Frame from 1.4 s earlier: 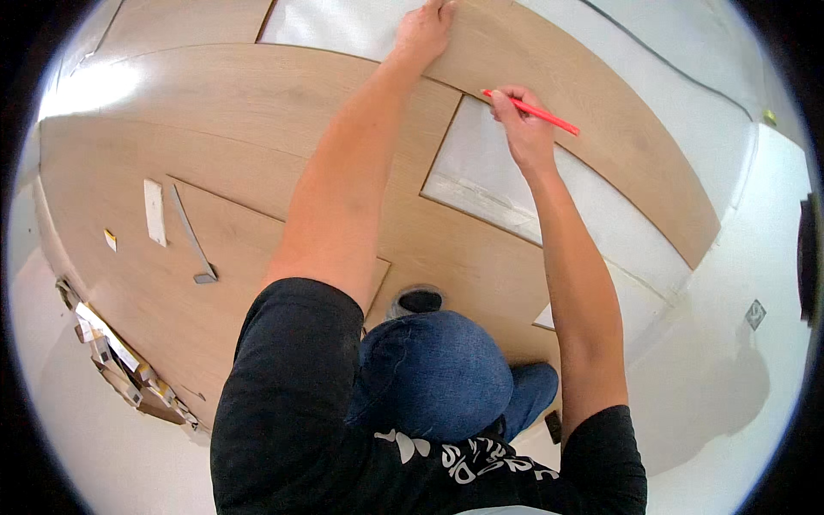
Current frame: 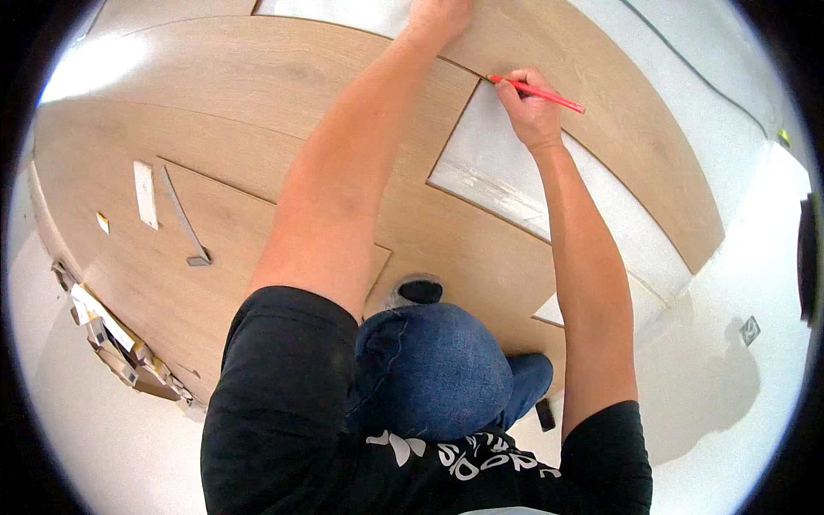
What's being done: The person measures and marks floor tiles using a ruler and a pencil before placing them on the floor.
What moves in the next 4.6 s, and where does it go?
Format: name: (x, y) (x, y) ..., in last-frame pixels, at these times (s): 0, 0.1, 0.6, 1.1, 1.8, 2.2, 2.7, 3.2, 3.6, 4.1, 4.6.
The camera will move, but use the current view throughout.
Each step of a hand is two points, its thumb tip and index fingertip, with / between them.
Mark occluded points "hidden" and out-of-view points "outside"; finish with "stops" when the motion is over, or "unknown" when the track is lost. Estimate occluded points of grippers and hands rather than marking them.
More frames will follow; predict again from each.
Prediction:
light wood floor plank: (599, 97) (598, 97) (604, 102) (609, 93) (552, 141) (546, 150) stops
red pencil: (537, 93) (535, 92) (542, 96) (619, 239) (610, 222) (621, 290) (499, 270) (510, 276) (501, 273) stops
metal try square ruler: (185, 221) (185, 221) (185, 221) (185, 221) (185, 221) (191, 194) (332, 168) (384, 169) (388, 171) (398, 166) (399, 169)
left hand: outside outside outside outside (349, 153)/(331, 134) (216, 224)/(199, 220) (365, 206)/(353, 194) (347, 239)/(335, 219) (377, 242)/(378, 224) (387, 237)/(389, 202) (400, 233)/(404, 178)
right hand: (500, 83)/(506, 82) (499, 82)/(505, 81) (502, 89)/(508, 90) (612, 215)/(608, 199) (602, 195)/(597, 187) (611, 274)/(611, 259) (479, 275)/(477, 255) (496, 280)/(493, 262) (488, 275)/(484, 257) stops

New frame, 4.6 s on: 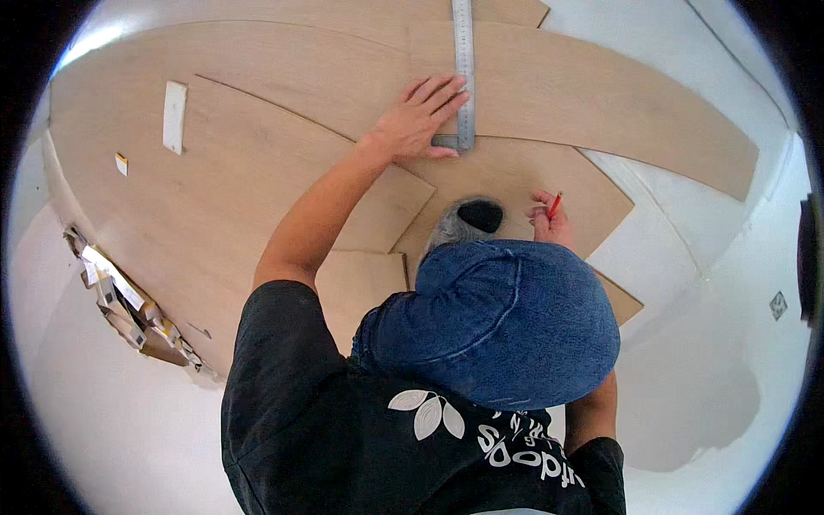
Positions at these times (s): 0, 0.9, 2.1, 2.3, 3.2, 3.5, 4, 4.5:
red pencil: (555, 206) (551, 144) (489, 55) (489, 55) (556, 261) (557, 281) stops
metal try square ruler: (465, 77) (466, 73) (466, 76) (466, 75) (469, 90) (467, 125) stops
black tapping block: (575, 391) (575, 391) (575, 391) (575, 391) (575, 391) (575, 391) (578, 390) (555, 377)
left hand: (456, 152)/(466, 93) (454, 153)/(468, 96) (453, 156)/(469, 99) (454, 157)/(469, 98) (443, 169)/(447, 150) (429, 180)/(432, 161) (360, 134)/(353, 109) (546, 478)/(562, 466)
right hand: (540, 209)/(535, 195) (542, 162)/(534, 162) (485, 61)/(487, 38) (484, 62)/(486, 38) (538, 294)/(552, 269) (574, 337)/(582, 331) (559, 377)/(569, 372) (555, 375)/(558, 371)

